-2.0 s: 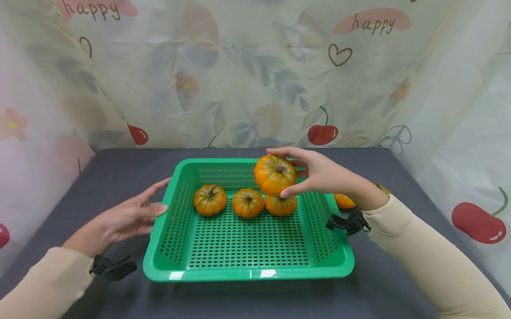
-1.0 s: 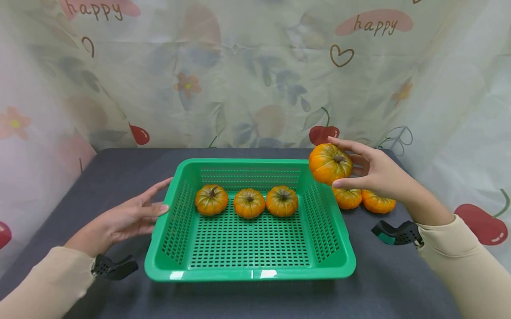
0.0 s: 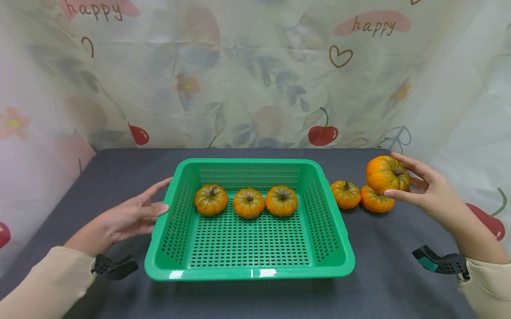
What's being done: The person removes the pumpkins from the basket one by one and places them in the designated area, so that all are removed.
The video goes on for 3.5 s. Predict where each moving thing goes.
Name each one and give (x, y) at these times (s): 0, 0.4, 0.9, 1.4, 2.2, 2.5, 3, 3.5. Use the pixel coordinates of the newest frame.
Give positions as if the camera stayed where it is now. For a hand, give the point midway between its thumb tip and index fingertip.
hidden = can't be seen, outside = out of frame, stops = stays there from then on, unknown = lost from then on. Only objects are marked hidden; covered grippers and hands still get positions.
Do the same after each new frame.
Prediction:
small orange pumpkin: (388, 176) (408, 184) (416, 189) (420, 189) (412, 198) stops
right hand: (383, 173) (401, 178) (408, 182) (414, 183) (405, 191) stops

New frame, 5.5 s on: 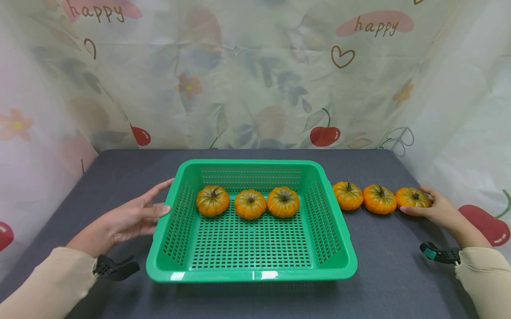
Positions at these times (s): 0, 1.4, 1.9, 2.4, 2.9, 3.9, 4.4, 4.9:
right hand: (407, 193) (401, 153) (372, 146) (336, 145) (303, 149) (273, 177) (271, 188) (271, 203)

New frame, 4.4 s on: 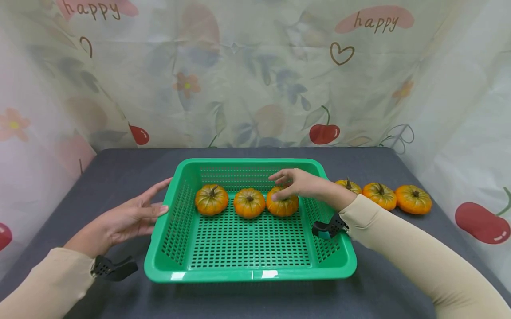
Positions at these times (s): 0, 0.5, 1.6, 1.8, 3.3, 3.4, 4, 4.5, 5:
small orange pumpkin: (282, 202) (282, 207) (281, 209) (281, 209) (308, 182) (313, 179) (345, 175) (366, 182) (376, 192)
right hand: (270, 187) (270, 202) (274, 207) (274, 206) (300, 179) (305, 176) (336, 168) (359, 174) (370, 184)

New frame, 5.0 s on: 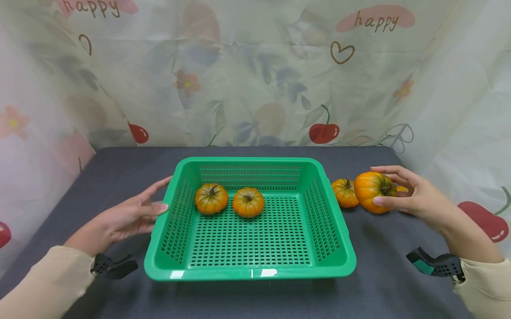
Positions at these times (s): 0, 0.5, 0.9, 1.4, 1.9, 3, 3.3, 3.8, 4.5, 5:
small orange pumpkin: (375, 191) (366, 213) (359, 223) (359, 223) (359, 222) (358, 221) (358, 221) (361, 216) stops
right hand: (370, 183) (359, 203) (349, 212) (345, 213) (344, 212) (345, 211) (346, 211) (359, 205) (356, 180) (334, 162)

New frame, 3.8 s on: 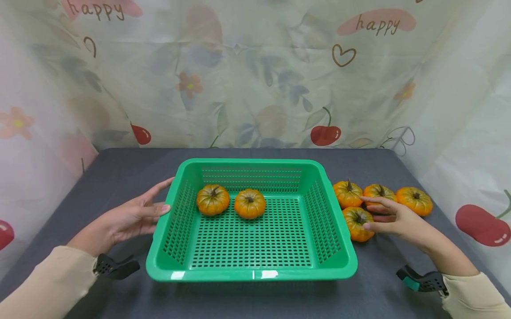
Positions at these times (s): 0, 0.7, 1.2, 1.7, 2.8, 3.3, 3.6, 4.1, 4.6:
right hand: (360, 207) (357, 182) (335, 164) (293, 165) (245, 191) (242, 196) (242, 201) (244, 209) (245, 211)

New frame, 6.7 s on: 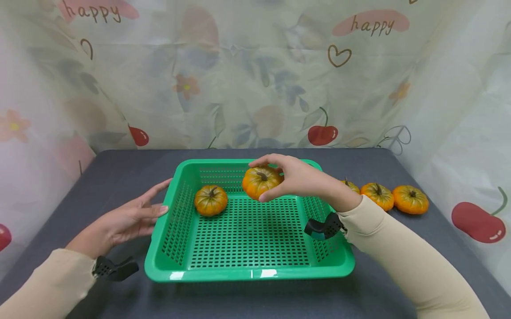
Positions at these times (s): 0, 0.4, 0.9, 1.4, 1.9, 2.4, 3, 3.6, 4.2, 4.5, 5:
small orange pumpkin: (263, 183) (278, 178) (303, 175) (329, 176) (350, 182) (374, 190) (392, 204) (392, 223) (390, 228) stops
right hand: (255, 182) (270, 177) (294, 173) (321, 172) (341, 177) (365, 183) (381, 196) (380, 214) (377, 218) stops

